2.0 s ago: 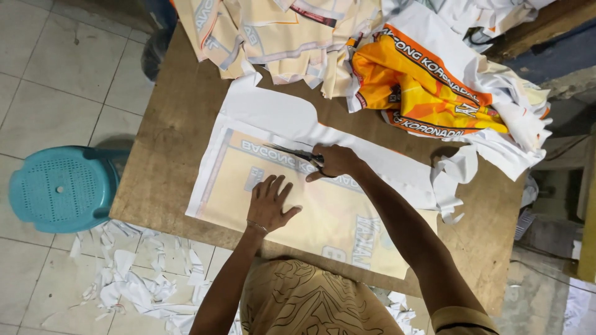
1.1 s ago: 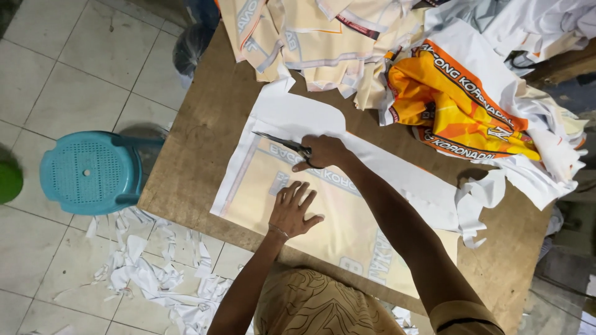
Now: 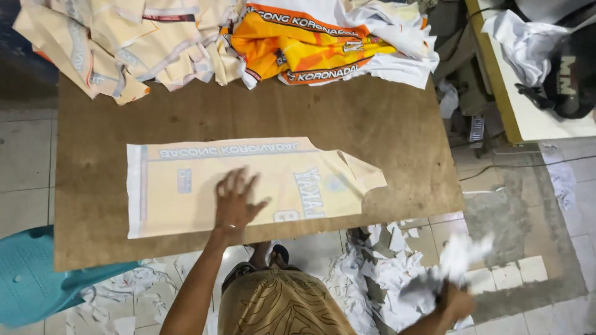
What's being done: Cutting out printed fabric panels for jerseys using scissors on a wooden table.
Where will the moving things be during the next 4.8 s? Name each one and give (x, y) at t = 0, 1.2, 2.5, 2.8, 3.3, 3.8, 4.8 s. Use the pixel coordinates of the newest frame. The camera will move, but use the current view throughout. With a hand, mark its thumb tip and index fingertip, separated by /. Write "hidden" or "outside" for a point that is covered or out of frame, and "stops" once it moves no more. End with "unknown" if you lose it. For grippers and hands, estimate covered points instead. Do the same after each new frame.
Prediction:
black-handled scissors: hidden (208, 261) (187, 235) (182, 223) (176, 199) (168, 181) (395, 188)
folded cream jersey panel: (253, 186) (262, 176) (243, 174) (240, 171) (245, 172) (240, 175) (340, 145)
left hand: (268, 200)/(258, 175) (179, 229)/(178, 229) (184, 231)/(177, 226) (183, 230)/(176, 226) (186, 233)/(176, 230) (182, 235)/(174, 232) (350, 137)/(350, 127)
right hand: (451, 279)/(454, 291) (196, 278)/(204, 283) (165, 240)/(181, 252) (163, 225)/(178, 243) (158, 198)/(176, 214) (151, 182)/(170, 196) (380, 190)/(384, 198)

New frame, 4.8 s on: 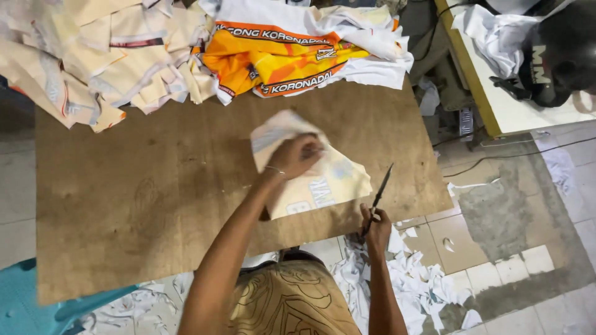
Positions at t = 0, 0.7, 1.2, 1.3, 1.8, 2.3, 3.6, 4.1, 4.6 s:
black-handled scissors: (377, 199) (375, 202) (369, 197) (369, 200) (365, 201) (395, 208) (406, 155) stops
folded cream jersey panel: (307, 167) (188, 117) outside (92, 3) stops
orange Team Lakay 07 jersey panel: (284, 47) (284, 47) (284, 47) (284, 47) (280, 41) outside (258, 155) (271, 36) (256, 57)
left hand: (321, 156)/(321, 145) (190, 79)/(173, 68) outside (179, 11)/(182, 5) (216, 77)/(212, 74) outside (81, 213)/(82, 201) (61, 109)/(74, 65) (39, 51)/(36, 42)
right hand: (360, 203)/(366, 211) (362, 206)/(369, 216) (356, 205)/(367, 213) (357, 207)/(367, 215) (352, 210)/(363, 219) (392, 227)/(396, 214) (399, 96)/(376, 86) (518, 4)/outside (460, 57)/(455, 53)

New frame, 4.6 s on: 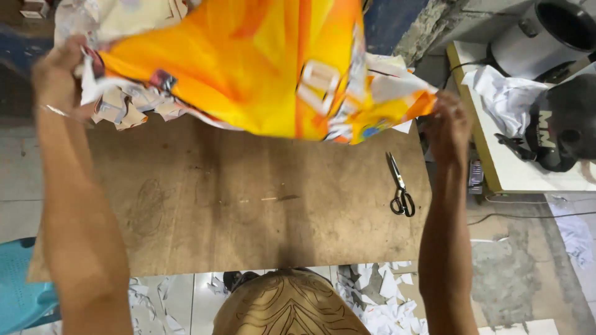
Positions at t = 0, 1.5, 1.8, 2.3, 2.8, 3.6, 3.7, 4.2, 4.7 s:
orange Team Lakay 07 jersey panel: (261, 74) (271, 108) (269, 131) (268, 159) (271, 189) (263, 199) (263, 197) (260, 191) (264, 201)
left hand: (83, 45)/(82, 37) (157, 140)/(150, 135) (219, 183)/(201, 160) (182, 244)/(171, 225) (161, 279)/(170, 268) (181, 190)/(176, 180) (189, 171)/(181, 164) (157, 164)/(143, 155) (187, 195)/(179, 176)
right hand: (443, 99)/(440, 96) (376, 159)/(383, 152) (321, 191)/(327, 176) (350, 233)/(353, 220) (377, 260)/(371, 253) (350, 207)/(349, 206) (350, 207)/(348, 205) (347, 204)/(346, 202) (355, 224)/(357, 220)

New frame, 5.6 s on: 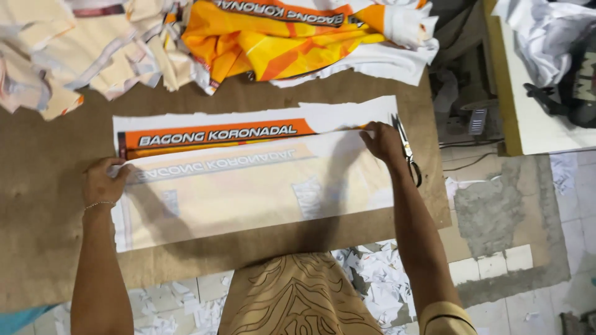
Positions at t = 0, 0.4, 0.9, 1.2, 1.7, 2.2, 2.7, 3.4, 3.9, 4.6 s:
orange Team Lakay 07 jersey panel: (256, 181) (255, 169) (254, 166) (255, 165) (258, 160) (264, 157) (264, 153) (243, 165) (197, 184) (218, 181)
left hand: (129, 166)/(124, 162) (127, 136)/(126, 132) (122, 134)/(121, 128) (123, 127)/(120, 125) (121, 137)/(123, 133) (118, 115)/(111, 110) (117, 112)/(112, 108) (198, 162)/(178, 141) (257, 173)/(245, 154) (333, 171)/(330, 170)
right hand: (362, 133)/(363, 128) (360, 112)/(363, 111) (360, 109)/(363, 108) (363, 108)/(366, 107) (321, 129)/(328, 121) (321, 129)/(330, 120) (322, 130)/(329, 119) (289, 185)/(295, 168) (350, 198)/(356, 198) (347, 202)/(351, 194)

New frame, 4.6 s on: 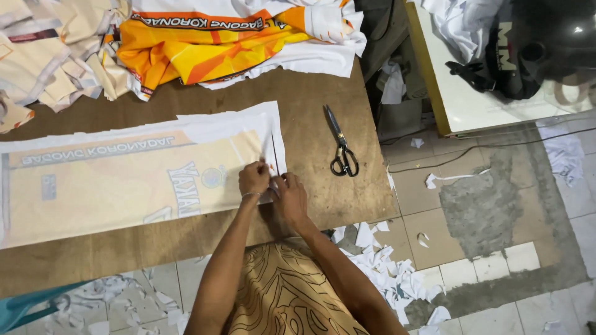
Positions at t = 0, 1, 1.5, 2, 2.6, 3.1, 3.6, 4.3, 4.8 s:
black-handled scissors: (340, 143) (340, 143) (339, 139) (336, 162) (248, 254) (231, 236) (233, 233) (229, 219) (224, 203)
left hand: (267, 165)/(266, 165) (247, 150)/(246, 136) (285, 184)/(278, 168) (239, 172)/(232, 157) (221, 183)/(219, 157) (219, 191)/(217, 157) (219, 190)/(217, 157) (213, 181)/(214, 157) (210, 172)/(214, 152)
right hand: (272, 192)/(274, 183) (278, 188)/(284, 178) (337, 161)/(343, 154) (332, 186)/(342, 174) (234, 279)/(256, 266) (220, 250)/(237, 248) (221, 249)/(236, 247) (212, 236)/(229, 239) (204, 210)/(218, 222)

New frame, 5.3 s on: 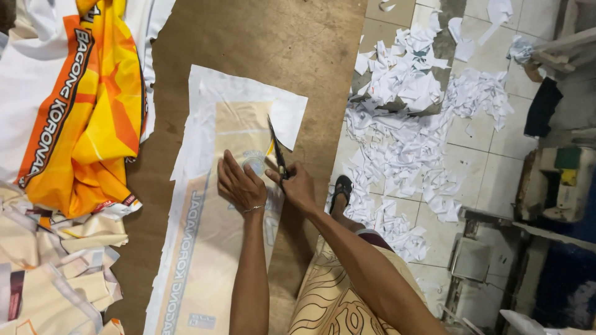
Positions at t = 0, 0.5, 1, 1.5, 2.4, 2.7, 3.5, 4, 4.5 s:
black-handled scissors: (277, 151) (267, 150) (261, 143) (276, 128) (297, 89) (292, 88) (257, 90) (243, 92) (222, 93)
left hand: (244, 165)/(226, 152) (226, 173)/(212, 160) (223, 177)/(210, 163) (227, 170)/(213, 159) (248, 145)/(229, 145) (259, 130)/(229, 145) (265, 131)/(229, 145) stops
right hand: (264, 173)/(284, 174) (248, 161)/(266, 170) (243, 150)/(257, 162) (269, 147)/(284, 150) (320, 93)/(310, 85) (310, 99)/(311, 86) (274, 104)/(277, 91) (258, 109)/(265, 90) (239, 110)/(242, 86)

